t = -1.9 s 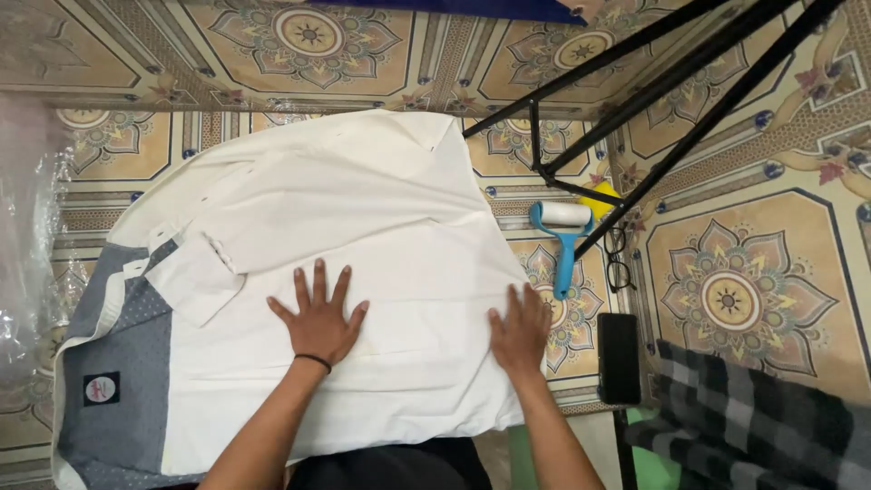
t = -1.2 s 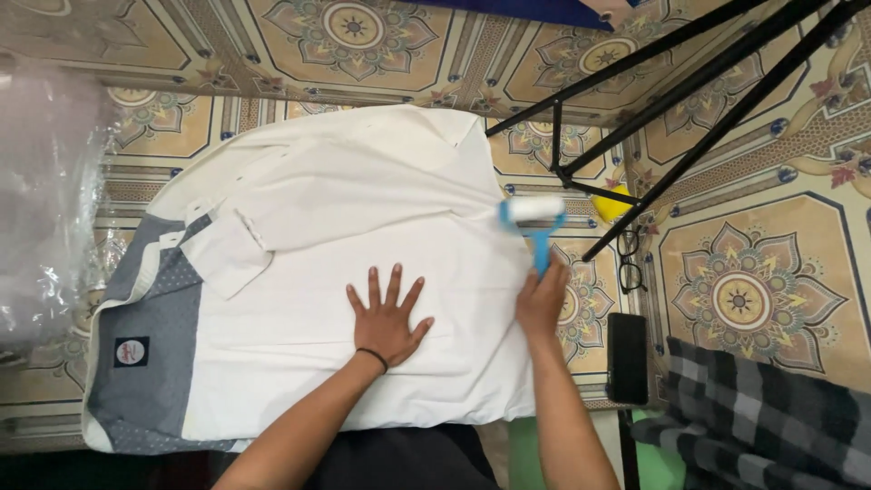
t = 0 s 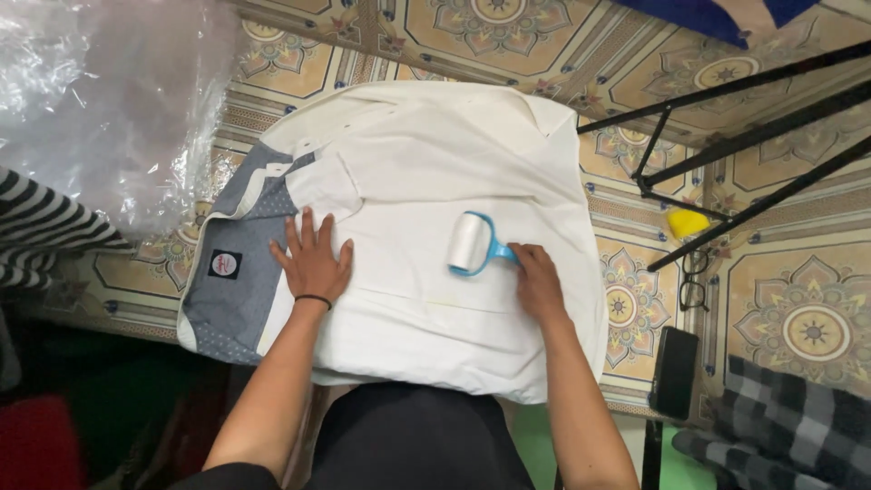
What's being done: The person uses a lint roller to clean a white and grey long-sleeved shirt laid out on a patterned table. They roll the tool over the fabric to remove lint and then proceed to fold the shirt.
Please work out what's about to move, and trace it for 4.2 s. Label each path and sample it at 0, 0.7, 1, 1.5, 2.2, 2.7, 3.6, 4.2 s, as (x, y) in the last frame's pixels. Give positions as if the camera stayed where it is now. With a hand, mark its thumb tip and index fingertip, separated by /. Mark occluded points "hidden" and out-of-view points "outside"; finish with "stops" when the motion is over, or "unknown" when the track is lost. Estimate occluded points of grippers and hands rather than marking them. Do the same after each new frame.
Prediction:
blue lint roller with white roll: (483, 248) (523, 240) (566, 220) (515, 265) stops
left hand: (349, 241)/(328, 219) (349, 243)/(324, 223) (382, 223)/(368, 205) (411, 208)/(410, 205) (396, 222)/(397, 224) (365, 198)/(358, 182) (365, 235)/(347, 199) (362, 260)/(339, 225)
right hand: (522, 267)/(511, 244) (546, 278)/(551, 255) (580, 260)/(589, 243) (564, 226)/(563, 212) (584, 99)/(581, 99) (569, 153)/(588, 134) (558, 275)/(575, 268) (553, 320)/(561, 312)

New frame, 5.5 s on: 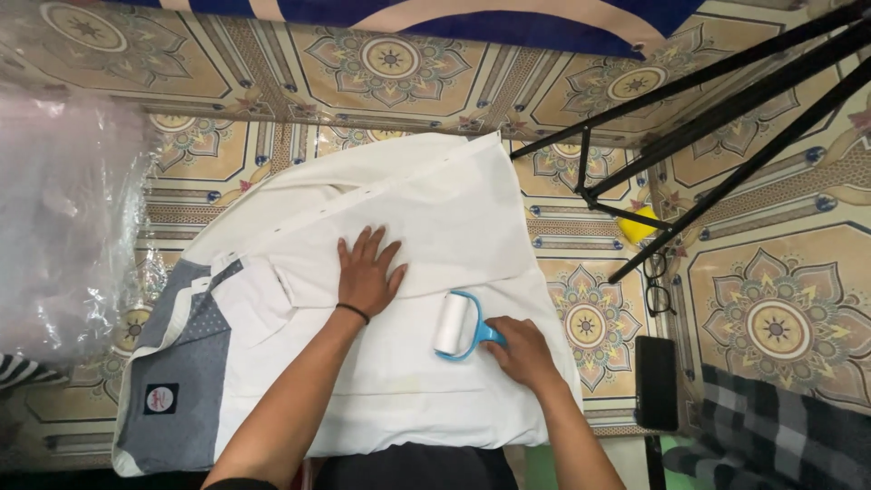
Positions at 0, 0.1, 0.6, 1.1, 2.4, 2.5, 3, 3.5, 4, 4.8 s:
blue lint roller with white roll: (471, 329) (488, 304) (497, 215) (489, 174) (480, 235) (472, 234) (490, 246) (413, 185) (460, 240) (461, 265)
left hand: (405, 264)/(398, 244) (414, 266)/(400, 236) (417, 270)/(397, 234) (413, 269)/(394, 233) (352, 219)/(349, 196) (382, 255)/(376, 224) (389, 289)/(366, 244) (319, 275)/(292, 251) (320, 275)/(292, 250) (241, 295)/(225, 286)
right hand: (489, 344)/(486, 324) (503, 322)/(506, 304) (501, 236)/(510, 219) (493, 193)/(503, 179) (491, 252)/(497, 242) (483, 250)/(490, 239) (500, 267)/(507, 253) (422, 204)/(430, 189) (471, 262)/(475, 244) (484, 274)/(474, 256)

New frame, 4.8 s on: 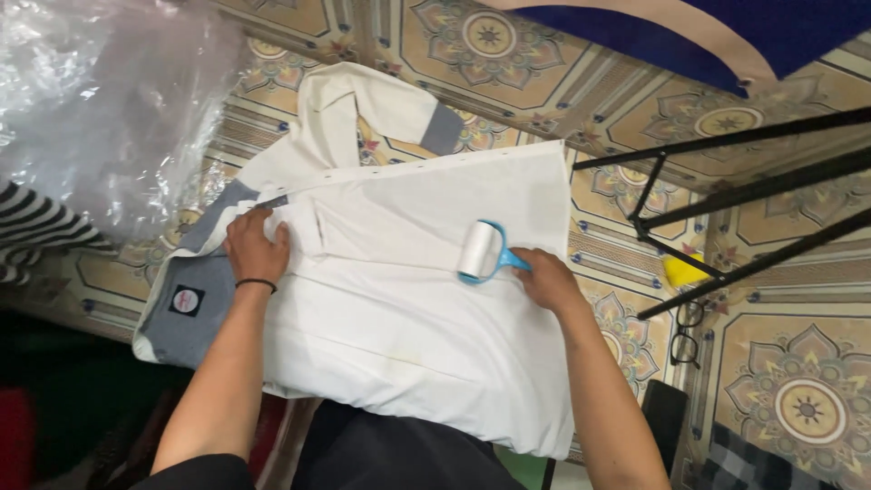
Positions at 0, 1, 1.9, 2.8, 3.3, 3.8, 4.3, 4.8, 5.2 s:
blue lint roller with white roll: (494, 256) (419, 225) (432, 226) (439, 216) (370, 212) (422, 208) (461, 197) stops
white and grey long-sleeved shirt: (381, 279) (354, 271) (377, 281) (377, 281) (377, 281) (377, 281) (377, 281) (380, 286) (373, 283)
left hand: (283, 225)/(270, 212) (236, 205)/(226, 191) (279, 251)/(269, 238) (370, 270)/(373, 254) (325, 254)/(326, 235) (343, 269)/(331, 249) (361, 255)/(355, 235) (317, 253)/(316, 239) (316, 235)/(312, 230)
right hand: (516, 269)/(510, 250) (435, 241)/(428, 217) (529, 379)/(561, 359) (470, 236)/(472, 216) (401, 229)/(401, 213) (448, 228)/(454, 212) (460, 230)/(478, 209) (373, 246)/(375, 251) (370, 245)/(361, 226)

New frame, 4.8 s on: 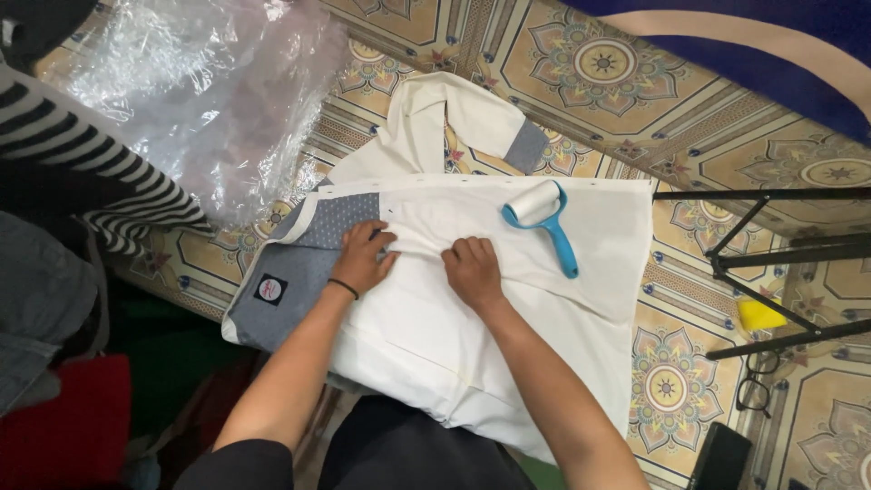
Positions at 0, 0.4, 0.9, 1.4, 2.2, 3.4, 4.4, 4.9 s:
blue lint roller with white roll: (544, 219) (544, 219) (544, 219) (511, 219) (326, 219) (593, 269) (580, 188) (562, 247)
left hand: (393, 255)/(394, 240) (397, 237)/(394, 233) (414, 246)/(404, 215) (424, 239)/(423, 215) (289, 218)/(293, 229) (427, 246)/(398, 220) (490, 261)/(464, 229) (483, 247)/(466, 217)
right hand: (450, 254)/(451, 259) (450, 254)/(444, 234) (469, 240)/(482, 211) (540, 246)/(543, 232) (359, 234)/(357, 220) (619, 303)/(622, 290) (599, 222)/(606, 210) (571, 283)/(581, 273)

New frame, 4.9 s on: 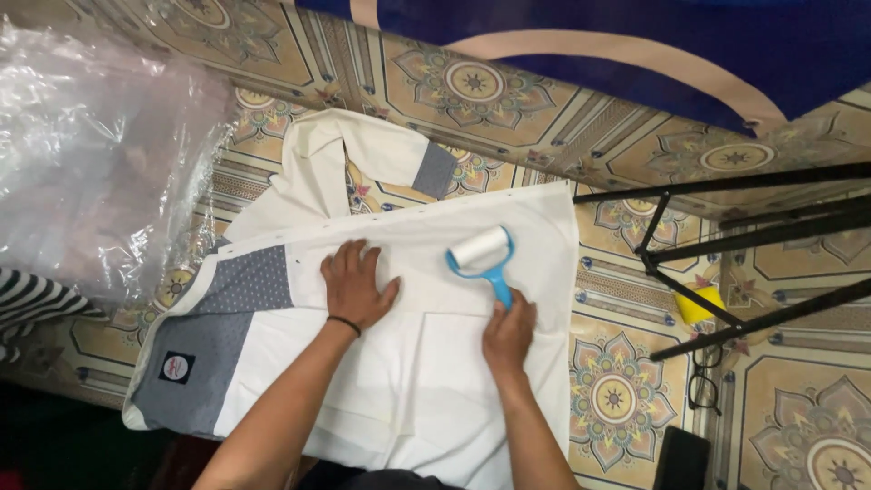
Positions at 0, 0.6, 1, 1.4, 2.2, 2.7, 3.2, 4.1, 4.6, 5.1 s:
blue lint roller with white roll: (489, 265) (498, 280) (538, 240) (550, 237) (614, 355) stops
white and grey long-sleeved shirt: (378, 327) (378, 327) (378, 327) (378, 327) (378, 327) (378, 327) (378, 326) (398, 266) (376, 294) (376, 294)
left hand: (397, 281)/(377, 252) (441, 292)/(423, 241) (458, 296)/(443, 252) (459, 297)/(446, 253) (449, 393)/(446, 365) (330, 380)/(311, 361) (311, 319)/(279, 286) (354, 158)/(331, 130) (341, 222)/(320, 195) (271, 301)/(241, 277)
right hand: (499, 303)/(510, 290) (512, 313)/(519, 301) (538, 272)/(554, 258) (554, 268)/(564, 255) (583, 405)/(625, 393) (478, 425)/(505, 391) (484, 346)/(521, 322) (505, 193)/(533, 177) (476, 269)/(511, 244) (522, 364)/(556, 346)

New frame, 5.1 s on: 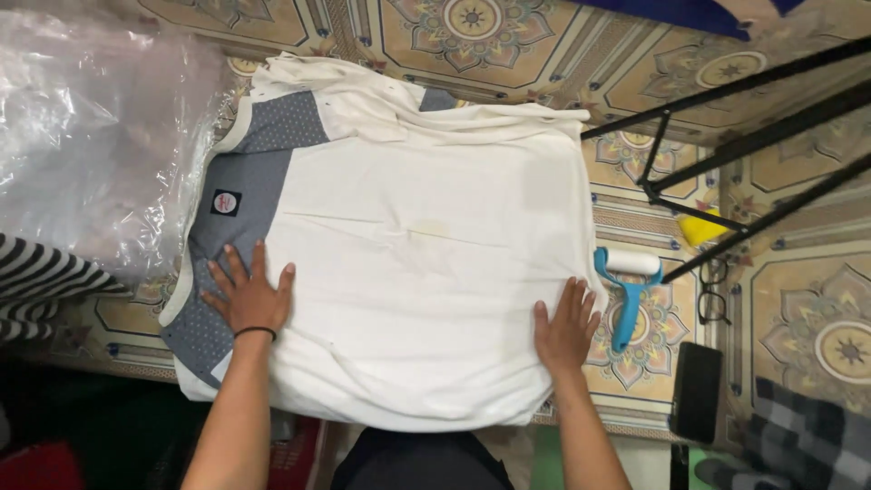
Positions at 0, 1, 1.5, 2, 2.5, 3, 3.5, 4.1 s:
blue lint roller with white roll: (630, 283) (645, 280) (598, 264) (547, 273) (476, 246) (501, 260) (415, 272) (231, 267)
left hand: (291, 266)/(258, 247) (518, 392)/(519, 352) (577, 437)/(576, 387) (324, 305)/(295, 284) (336, 248)/(315, 228) (314, 237)/(286, 210) (262, 295)/(233, 281) (237, 311)/(202, 297)
right hand: (540, 302)/(571, 282) (624, 309)/(636, 301) (587, 297)/(591, 286) (550, 301)/(560, 283) (483, 268)/(495, 253) (510, 284)/(518, 269) (441, 285)/(435, 263) (265, 284)/(260, 263)

